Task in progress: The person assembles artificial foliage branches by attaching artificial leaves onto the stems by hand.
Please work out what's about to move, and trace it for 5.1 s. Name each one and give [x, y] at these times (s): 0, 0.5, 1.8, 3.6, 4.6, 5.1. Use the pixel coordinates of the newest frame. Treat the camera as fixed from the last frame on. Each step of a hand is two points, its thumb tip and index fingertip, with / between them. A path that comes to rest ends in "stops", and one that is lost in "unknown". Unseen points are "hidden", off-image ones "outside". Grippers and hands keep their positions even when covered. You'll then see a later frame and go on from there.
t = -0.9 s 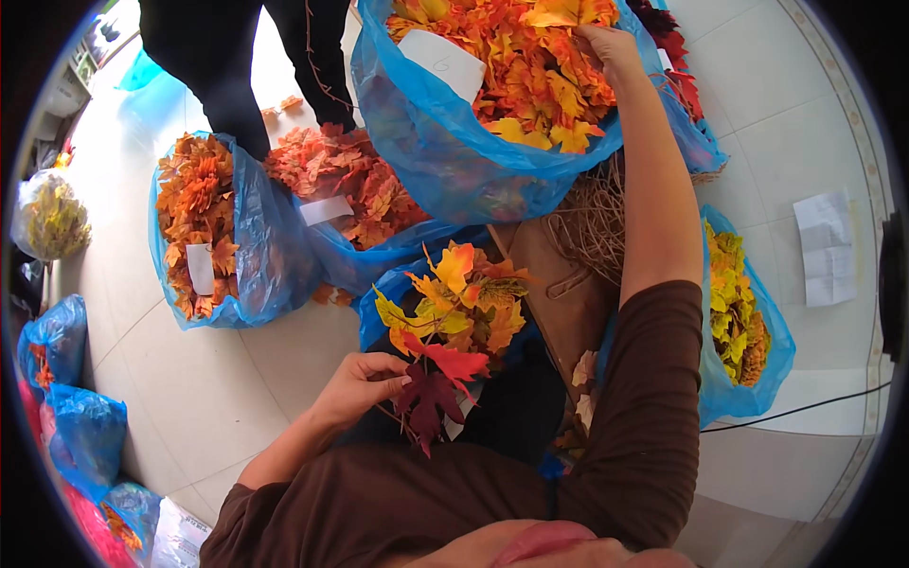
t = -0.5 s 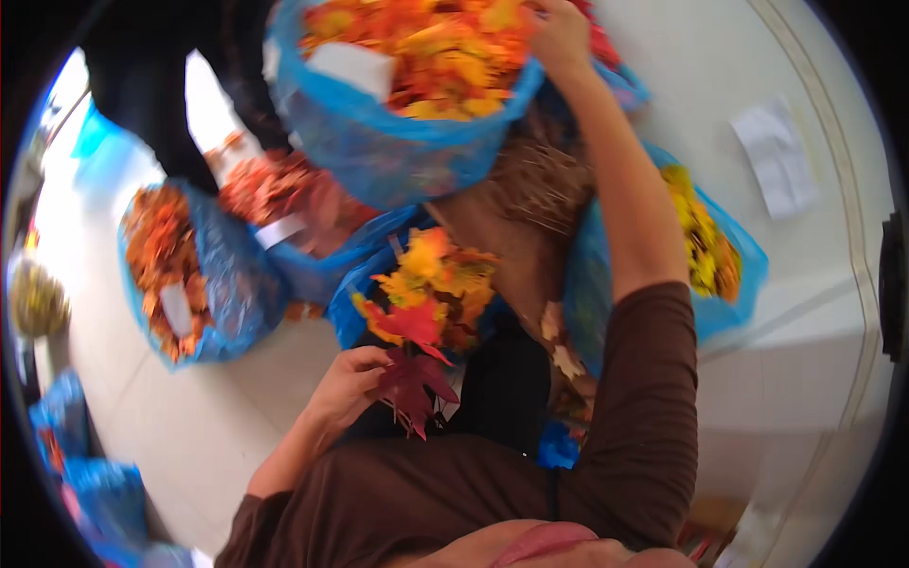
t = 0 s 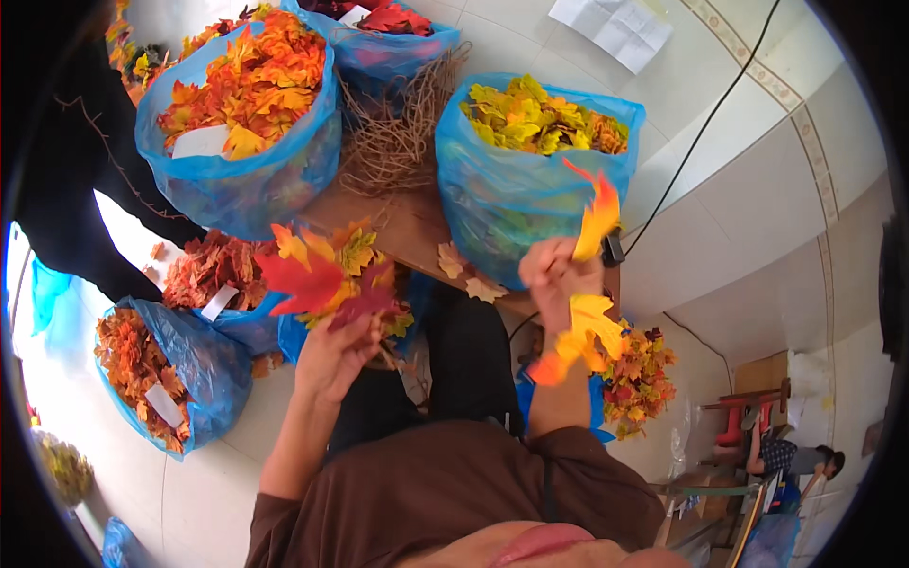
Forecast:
artificial branch with red, maroon and yellow leaves: [330, 281] [443, 263] hidden hidden [494, 278] [503, 275]
yellow-orange artificial maple leaves: [596, 224] [580, 267] [589, 274] [593, 289] [594, 308] [593, 338]
left hand: [362, 319]/[367, 307] [492, 301]/[494, 290] unknown
right hand: [554, 260]/[554, 247] [531, 314]/[533, 294] [534, 317]/[539, 301] [537, 329]/[539, 310] [540, 329]/[532, 309] [528, 334]/[533, 319]

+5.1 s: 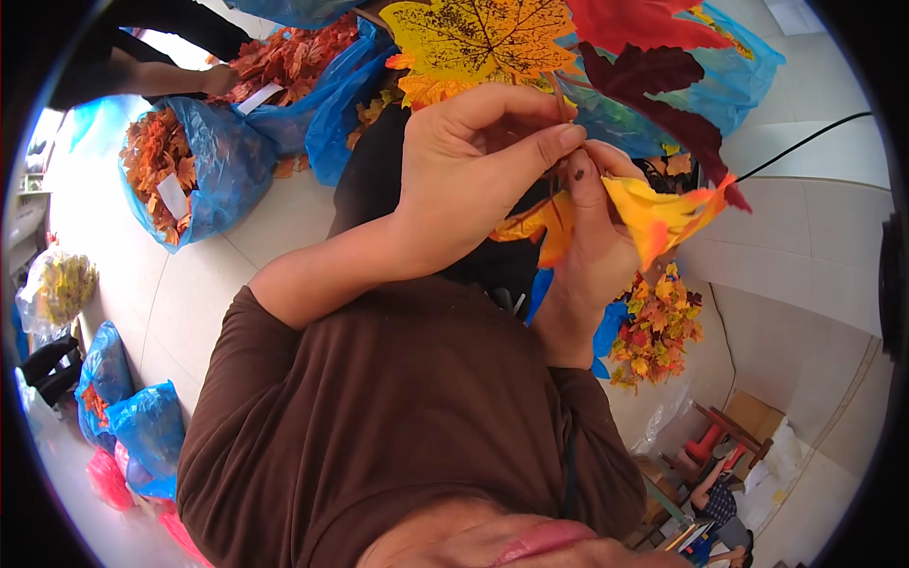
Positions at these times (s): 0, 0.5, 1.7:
artificial branch with red, maroon and yellow leaves: [561, 60] [582, 61] [465, 37]
yellow-orange artificial maple leaves: [659, 213] [632, 195] [502, 100]
left hand: [566, 138]/[568, 114] [552, 118]/[559, 111] [431, 138]/[443, 127]
right hand: [572, 162]/[587, 146] [558, 146]/[562, 132] [462, 99]/[463, 91]

